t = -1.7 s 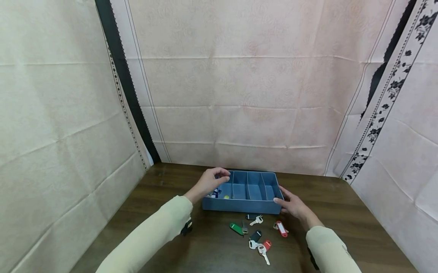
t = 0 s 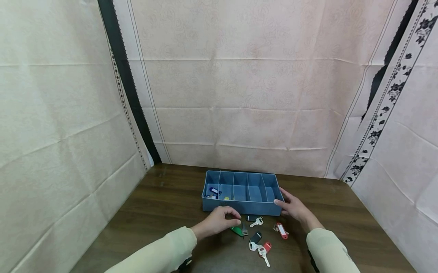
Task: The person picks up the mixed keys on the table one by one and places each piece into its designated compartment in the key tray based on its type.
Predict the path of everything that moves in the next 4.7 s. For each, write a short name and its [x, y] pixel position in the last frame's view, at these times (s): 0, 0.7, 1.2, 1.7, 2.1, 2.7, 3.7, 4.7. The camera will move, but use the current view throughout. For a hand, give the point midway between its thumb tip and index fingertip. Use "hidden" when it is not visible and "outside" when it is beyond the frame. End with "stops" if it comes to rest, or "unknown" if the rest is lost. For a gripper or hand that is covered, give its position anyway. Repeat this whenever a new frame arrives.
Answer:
key with green tag: [240, 231] [240, 230] [239, 230] [237, 228] [235, 226] [234, 227] [237, 224] [241, 205]
left hand: [239, 221] [242, 231] [243, 235] [239, 232] [235, 230] [231, 228] [236, 217] [240, 198]

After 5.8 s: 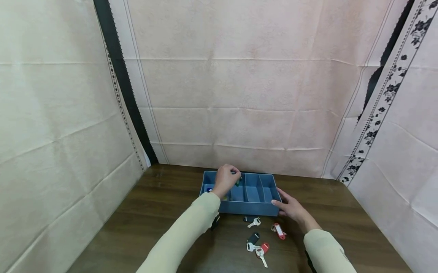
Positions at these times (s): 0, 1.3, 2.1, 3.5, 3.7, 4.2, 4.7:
key with green tag: [238, 181] [238, 197] stops
key with red white-labeled tag: [279, 230] [279, 230] [279, 231] [266, 192] [260, 185] [252, 196] [252, 196]
left hand: [239, 174] [214, 181] [205, 191] stops
right hand: [273, 194] [274, 195] [276, 222] [266, 186] [260, 181] [257, 179] [257, 193]

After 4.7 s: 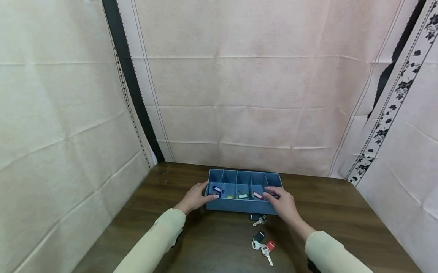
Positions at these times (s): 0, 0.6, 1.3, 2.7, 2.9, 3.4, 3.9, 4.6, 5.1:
key with red tag: [268, 251] [268, 251] [268, 245] [263, 196] stops
key with black tag: [258, 240] [258, 240] [258, 240] [258, 240] [258, 240] [258, 240] [263, 224] [269, 202] [277, 181]
right hand: [263, 191] [264, 242] [263, 252] [261, 179] [258, 186] [253, 226] [252, 241] [269, 197] [279, 175]

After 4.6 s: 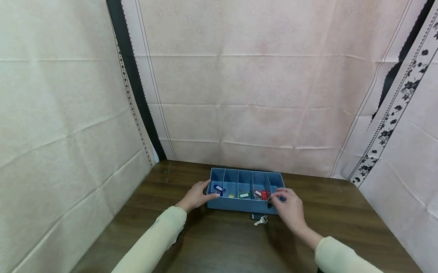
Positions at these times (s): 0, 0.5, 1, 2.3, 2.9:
key with black tag: [270, 202] [279, 181] [274, 199] stops
right hand: [270, 196] [281, 175] [284, 178] [264, 221] [263, 227]

